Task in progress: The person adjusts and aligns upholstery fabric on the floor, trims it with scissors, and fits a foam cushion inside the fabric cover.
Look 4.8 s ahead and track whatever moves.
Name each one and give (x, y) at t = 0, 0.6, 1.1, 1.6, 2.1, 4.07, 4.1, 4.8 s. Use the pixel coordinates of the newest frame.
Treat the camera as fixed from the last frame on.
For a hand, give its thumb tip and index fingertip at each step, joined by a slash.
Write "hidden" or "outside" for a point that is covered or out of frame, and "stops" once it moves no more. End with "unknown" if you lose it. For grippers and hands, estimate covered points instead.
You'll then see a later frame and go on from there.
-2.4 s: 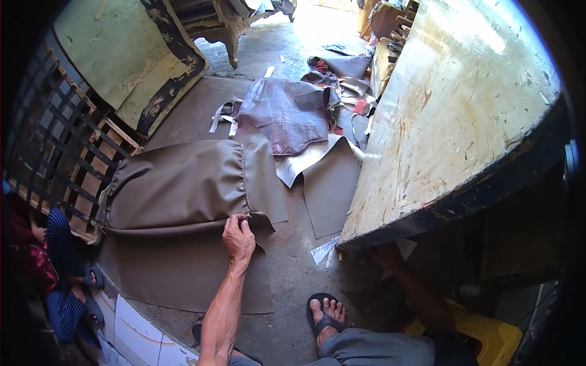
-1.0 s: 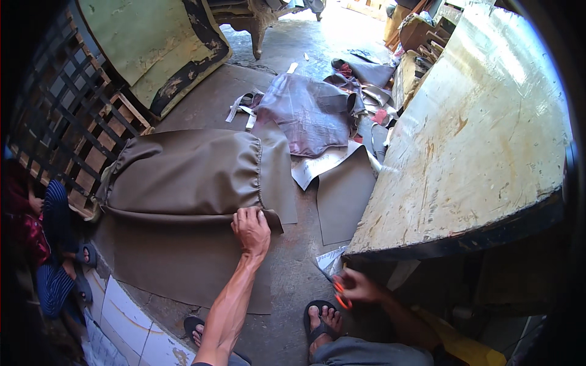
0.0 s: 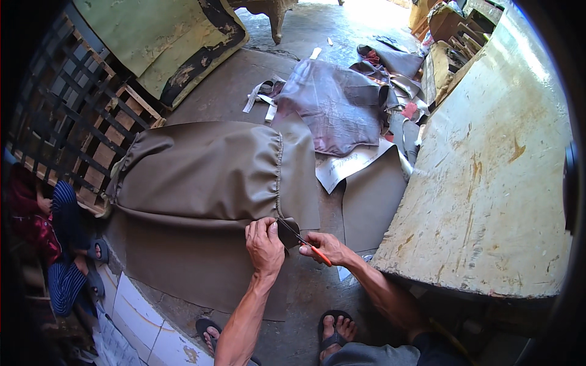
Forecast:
orange-handled scissors: (309, 246) (311, 252) (334, 258) stops
left hand: (274, 221)/(271, 220) (267, 234)/(267, 231) (286, 223)/(268, 216) (280, 231)/(279, 217) (277, 234)/(266, 230) (275, 291)/(274, 273) stops
right hand: (298, 246)/(306, 248) (299, 248)/(309, 243) (296, 219)/(302, 211) (289, 219)/(289, 215) (291, 230)/(293, 232) (336, 248)/(339, 234) stops

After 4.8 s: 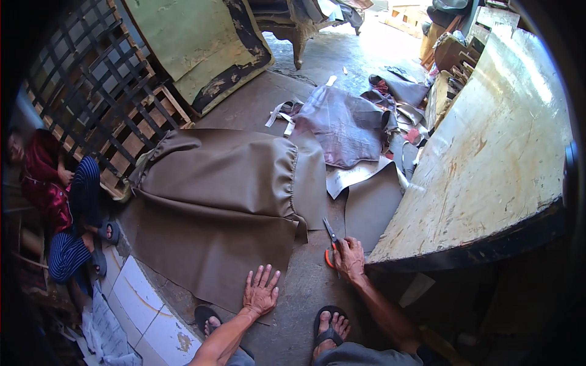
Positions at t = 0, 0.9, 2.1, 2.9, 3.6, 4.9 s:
worn maroon leather panel: (339, 125) (339, 125) (339, 125) (339, 125) (347, 62) (242, 264)
right hand: (337, 251)/(339, 239) (336, 251)/(339, 239) (336, 251)/(339, 239) (332, 181)/(341, 179) (363, 32)/(360, 34) (349, 210)/(358, 211)

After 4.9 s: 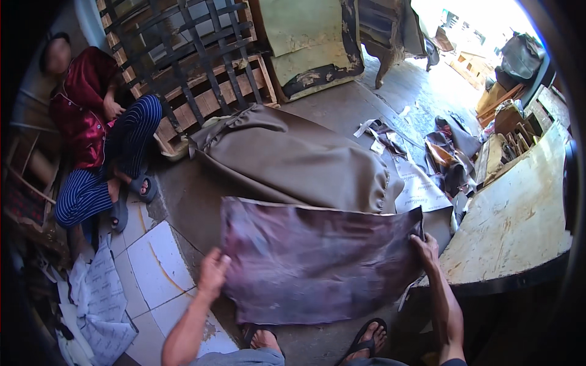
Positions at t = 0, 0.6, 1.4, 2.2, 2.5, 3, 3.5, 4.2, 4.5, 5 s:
brown vinyl upholstery cover: (288, 174) (288, 174) (288, 174) (288, 174) (288, 175) (291, 169) (291, 167) (297, 163) (294, 164) (285, 191)
worn maroon leather panel: (319, 264) (272, 231) (274, 237) (269, 242) (260, 235) (260, 235) (260, 235) (265, 240) (265, 242) (338, 308)
left hand: (226, 254)/(227, 248) (201, 206)/(194, 194) (196, 263)/(197, 254) (199, 271)/(197, 262) (202, 267)/(201, 260) (220, 272)/(219, 265) (211, 281)/(209, 271) (209, 280)/(205, 270) (210, 279)/(207, 270) (213, 273)/(215, 271)
right hand: (415, 233)/(419, 236) (347, 262)/(343, 261) (350, 266)/(347, 263) (354, 270)/(351, 270) (319, 290)/(322, 282) (294, 278)/(286, 255) (308, 237)/(311, 215) (320, 207)/(323, 206) (312, 223)/(321, 220) (397, 336)/(403, 332)

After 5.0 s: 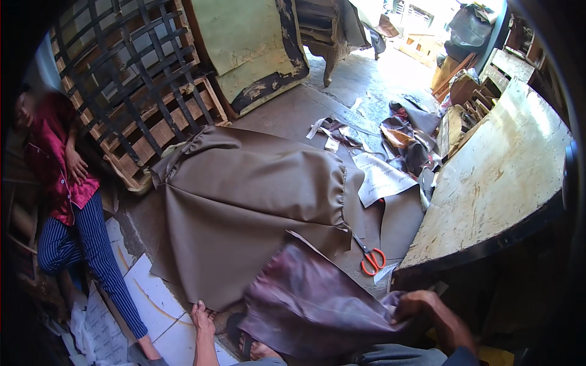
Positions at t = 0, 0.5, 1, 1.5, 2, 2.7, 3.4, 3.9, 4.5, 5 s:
brown vinyl upholstery cover: (252, 206) (259, 212) (259, 211) (263, 209) (266, 209) (268, 209) (264, 214) (289, 185) stops
worn maroon leather panel: (320, 307) (381, 305) (398, 291) (398, 291) (398, 291) (398, 291) (398, 291) (398, 291) (379, 295) (363, 278)
left hand: (201, 297)/(203, 295) (198, 298)/(200, 296) (197, 298)/(199, 297) (198, 298)/(201, 297) (199, 297)/(201, 297) (197, 297)/(199, 296) (197, 297)/(195, 296) (307, 332)/(314, 314) (327, 326)/(328, 329) (306, 304)/(317, 288)
right hand: (392, 322)/(398, 317) (442, 345)/(449, 342) (423, 298)/(431, 297) (348, 307)/(346, 324) (345, 295)/(349, 300) (351, 230)/(354, 233) (391, 281)/(393, 281) (418, 327)/(425, 325) (419, 324)/(409, 321) (417, 307)/(398, 302)

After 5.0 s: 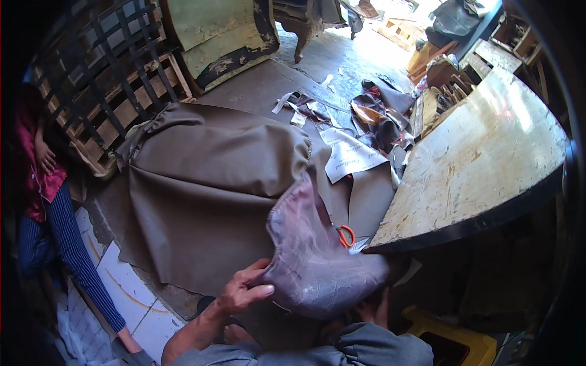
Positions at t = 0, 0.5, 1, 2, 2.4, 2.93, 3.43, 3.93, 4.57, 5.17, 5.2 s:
worn maroon leather panel: (319, 261) (304, 259) (296, 239) (209, 238) (212, 238) (199, 238) (201, 237) (205, 238) (212, 241) stops
left hand: (270, 286)/(281, 269) (222, 257)/(246, 242) (221, 275)/(227, 257) (121, 234)/(118, 227) (119, 231)/(116, 224) (115, 229)/(105, 222) (290, 237)/(297, 217) (293, 235)/(300, 214) (270, 285)/(273, 265) stops
right hand: (389, 287)/(370, 281) (384, 274)/(385, 272) (379, 276)/(375, 274) (283, 270)/(284, 267) (289, 271)/(289, 269) (283, 270)/(287, 267) (285, 271)/(290, 270) (285, 270)/(294, 274) stops

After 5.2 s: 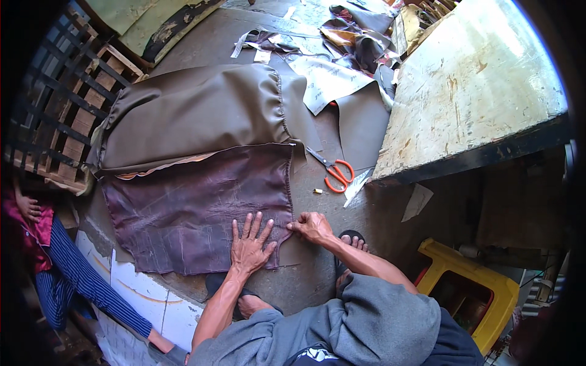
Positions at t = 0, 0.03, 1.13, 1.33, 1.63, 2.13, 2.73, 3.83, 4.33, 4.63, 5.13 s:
orange-handled scissors: (333, 170) (333, 170) (335, 170) (346, 203) (328, 228) (314, 232) (312, 233) (286, 244) (281, 251) (277, 256) (342, 241)
left hand: (274, 242)/(271, 219) (274, 242)/(271, 219) (288, 298)/(290, 298) (302, 272)/(310, 272) (311, 246)/(319, 240) (302, 237)/(312, 234) (301, 236)/(316, 234) (311, 241)/(315, 235) (315, 244)/(320, 242) (318, 244)/(325, 244) (337, 254)/(336, 249)
right hand: (289, 222)/(299, 224) (289, 222)/(300, 225) (340, 173)/(348, 167) (347, 200)/(350, 196) (335, 229)/(341, 216) (324, 230)/(327, 217) (325, 228)/(328, 216) (307, 238)/(302, 223) (300, 246)/(298, 229) (299, 254)/(294, 236) (346, 239)/(351, 228)

